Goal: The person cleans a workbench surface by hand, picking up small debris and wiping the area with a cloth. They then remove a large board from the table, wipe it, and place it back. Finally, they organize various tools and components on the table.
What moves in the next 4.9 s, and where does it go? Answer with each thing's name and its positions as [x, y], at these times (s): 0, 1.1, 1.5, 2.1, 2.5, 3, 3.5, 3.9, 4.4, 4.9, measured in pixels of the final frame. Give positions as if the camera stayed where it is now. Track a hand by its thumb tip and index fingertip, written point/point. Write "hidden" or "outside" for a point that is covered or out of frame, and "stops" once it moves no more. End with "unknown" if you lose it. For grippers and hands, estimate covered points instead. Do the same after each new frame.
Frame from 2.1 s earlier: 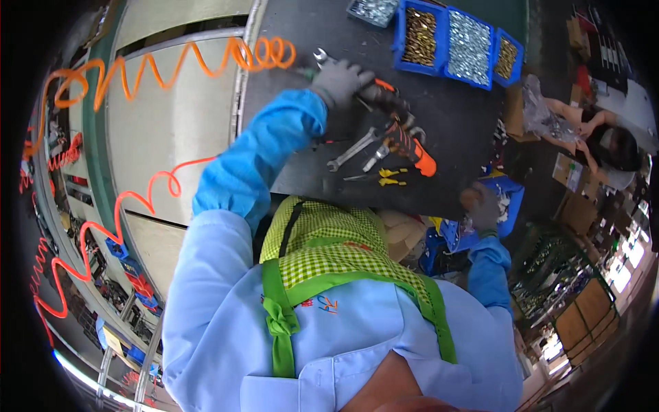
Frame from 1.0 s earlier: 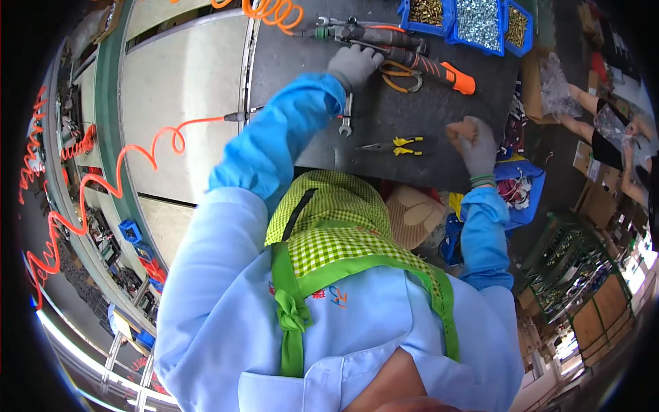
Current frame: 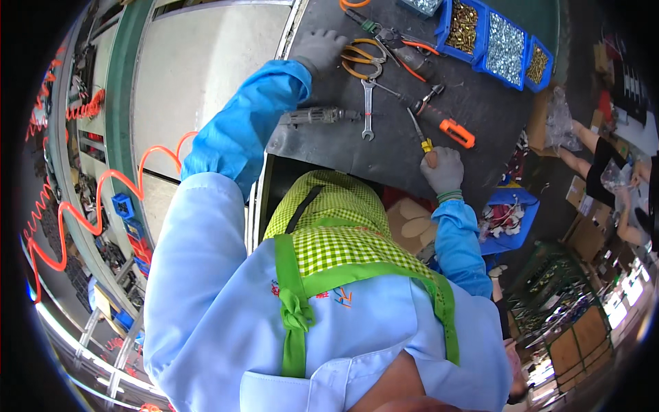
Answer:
brown cloth: [432, 159] [418, 109] [459, 163] [490, 217] [437, 146] [477, 169] [433, 152] stops
yellow-handled needle-nose pliers: [423, 139] hidden hidden [406, 22] [406, 22] [406, 22] [408, 22] [398, 36] [380, 110] [380, 110]
yellow-handled scissors: [356, 58] [355, 51] [355, 51] [355, 51] [355, 51] [354, 51] [338, 66] stops
silver open-ended wrench: [368, 109] [368, 109] [401, 104] [390, 85] [390, 85] [390, 85] [406, 97] [378, 32] hidden hidden
silver combination wrench: [387, 49] [387, 49] [387, 49] hidden hidden hidden hidden hidden [414, 39] [411, 47]
left hand: [335, 57]/[348, 43] [405, 72]/[409, 69] [391, 92]/[401, 81] [371, 81]/[377, 75] [368, 74]/[376, 54] [345, 64]/[352, 45] [389, 95]/[391, 90] [369, 47]/[375, 37] [407, 33]/[411, 30] [388, 43]/[390, 38]
right hand: [428, 161]/[437, 155] [411, 124]/[423, 105] [472, 238]/[478, 236] [477, 209]/[482, 205] [443, 167]/[449, 152] [470, 175]/[490, 171] [409, 53]/[424, 31] [407, 66]/[412, 44] [409, 132]/[416, 108] [442, 135]/[462, 116]

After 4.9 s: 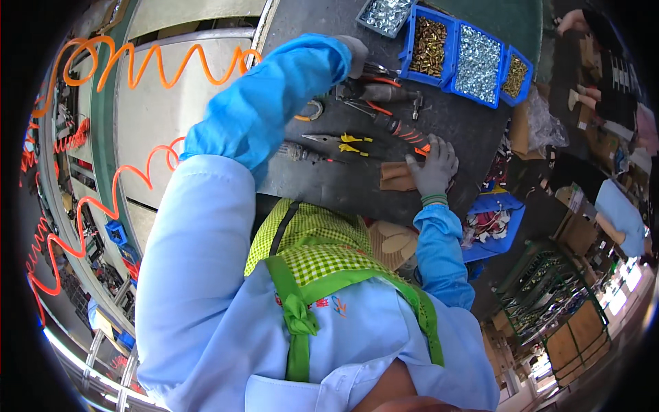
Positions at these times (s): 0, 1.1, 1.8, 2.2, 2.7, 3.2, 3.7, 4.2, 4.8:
yellow-handled needle-nose pliers: [342, 141] [342, 141] [342, 141] [342, 141] [342, 141] [342, 141] [342, 141] [342, 130] [278, 262]
yellow-handled scissors: [308, 109] [308, 109] [308, 109] [308, 109] [293, 93] [306, 105] [336, 15] stops
orange-handled cutting pliers: [379, 82] [361, 77] [428, 48] [261, 181] [248, 218] [248, 214] [255, 219] [254, 238] [279, 281]
silver open-ended wrench: hidden [293, 172] [285, 168] [275, 191] [250, 217] [250, 219] [250, 223] [260, 246] [289, 281]
silver combination wrench: [375, 70] [296, 152] [286, 144] [275, 153] [254, 187] [252, 189] [252, 193] [246, 222] [282, 280]
left hand: [350, 68]/[353, 62] [303, 181]/[310, 175] [297, 168]/[306, 161] [272, 192]/[305, 177] [252, 210]/[274, 208] [257, 213]/[276, 216] [262, 223]/[270, 223] [261, 234]/[270, 231] [281, 276]/[284, 274]
right hand: [411, 158]/[432, 137] [382, 74]/[373, 60] [419, 60]/[429, 51] [279, 203]/[284, 187] [302, 109]/[299, 89] [304, 102]/[296, 73] [342, 64]/[350, 48] [362, 143]/[361, 126] [290, 251]/[291, 245]

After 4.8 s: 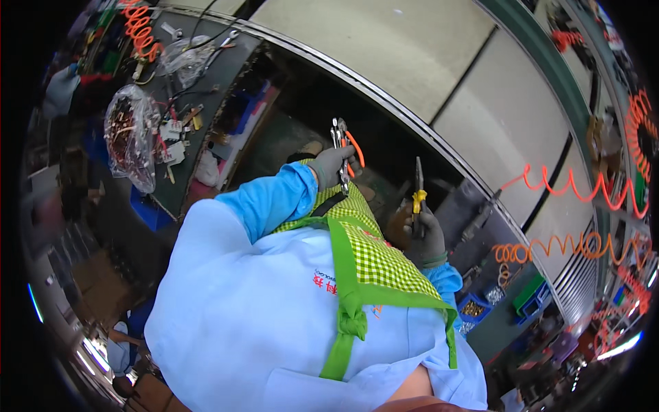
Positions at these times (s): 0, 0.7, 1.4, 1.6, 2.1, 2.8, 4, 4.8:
brown cloth: [416, 291] [416, 291] [416, 291] [416, 291] [416, 291] [441, 272] [473, 199] [366, 306]
orange and black cordless ratchet: [435, 300] [435, 300] [435, 300] [435, 300] [450, 286] [434, 301] stops
gray pneumatic screwdriver: [480, 218] [480, 218] [480, 218] [480, 218] [480, 218] [472, 209] [501, 224] [470, 251]
yellow-handled needle-nose pliers: [418, 198] [271, 94] hidden hidden hidden hidden hidden hidden
orange-handled cutting pliers: [351, 146] [274, 99] hidden hidden hidden hidden hidden hidden
silver open-ended wrench: [340, 154] [271, 113] hidden hidden hidden hidden hidden hidden
silver combination wrench: [342, 144] [270, 110] hidden hidden hidden hidden hidden hidden
left hand: [350, 147]/[353, 153] [273, 97]/[277, 101] [305, 149]/[303, 147] [336, 163]/[336, 158] [448, 212]/[458, 207] [468, 203]/[471, 208] [507, 205]/[510, 213] [477, 237]/[485, 243]
right hand: [422, 215]/[414, 205] [272, 107]/[283, 95] [371, 205]/[375, 207] [400, 239]/[402, 237] [448, 292]/[451, 296] [442, 276]/[448, 278] [460, 206]/[471, 207] [354, 301]/[358, 303]

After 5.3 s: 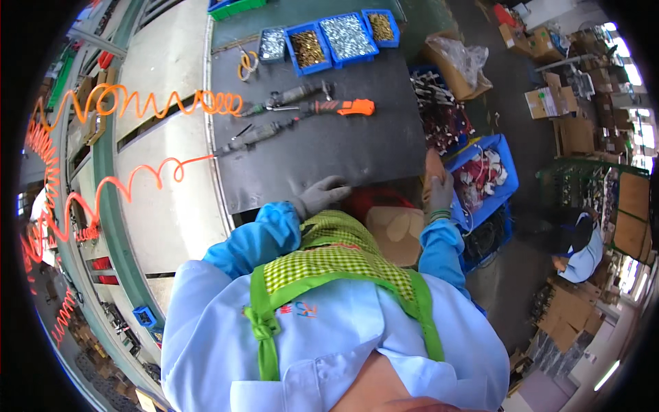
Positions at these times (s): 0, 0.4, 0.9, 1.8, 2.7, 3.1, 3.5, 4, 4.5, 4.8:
brown cloth: [433, 170] [333, 155] [303, 123] [309, 129] hidden hidden hidden hidden hidden hidden
red stool with beige cushion: [395, 233] [395, 233] [395, 233] [396, 285] [407, 295] stops
left hand: [346, 192]/[348, 182] [327, 151]/[332, 149] [336, 149]/[341, 116] [372, 198]/[382, 184] [431, 174]/[443, 165] [454, 190]/[462, 183] [468, 202]/[475, 196] [476, 209]/[480, 203] [456, 173]/[453, 167] [418, 137]/[411, 132]
right hand: [433, 180]/[442, 172] [368, 193]/[393, 165] [368, 290]/[372, 289] [373, 284]/[373, 283] [460, 286]/[460, 284] [406, 300]/[403, 300] [414, 301]/[411, 304] [422, 285]/[421, 287] [453, 295]/[448, 296] [449, 280]/[445, 283]

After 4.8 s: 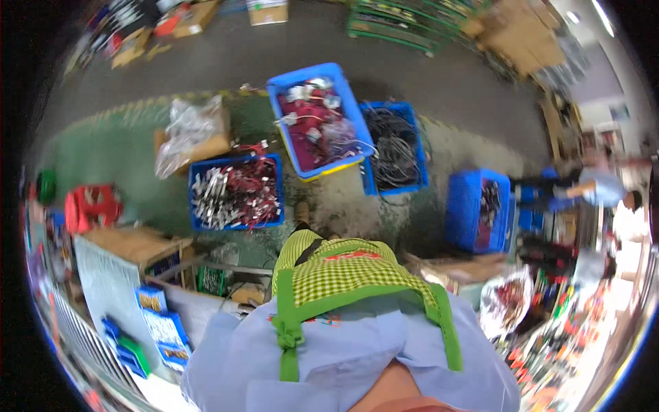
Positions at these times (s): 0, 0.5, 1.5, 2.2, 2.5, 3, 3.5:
left hand: [246, 267]/[241, 266] [258, 258]/[255, 260] [291, 191]/[286, 192] [373, 160]/[366, 160] [373, 135]/[368, 134] [406, 135]/[401, 133] [460, 177]/[457, 175]
right hand: [403, 264]/[406, 263] [396, 210]/[397, 204] [416, 223]/[416, 221] [449, 221]/[445, 220] [448, 244]/[448, 244] [458, 275]/[462, 292] [449, 273]/[458, 285]

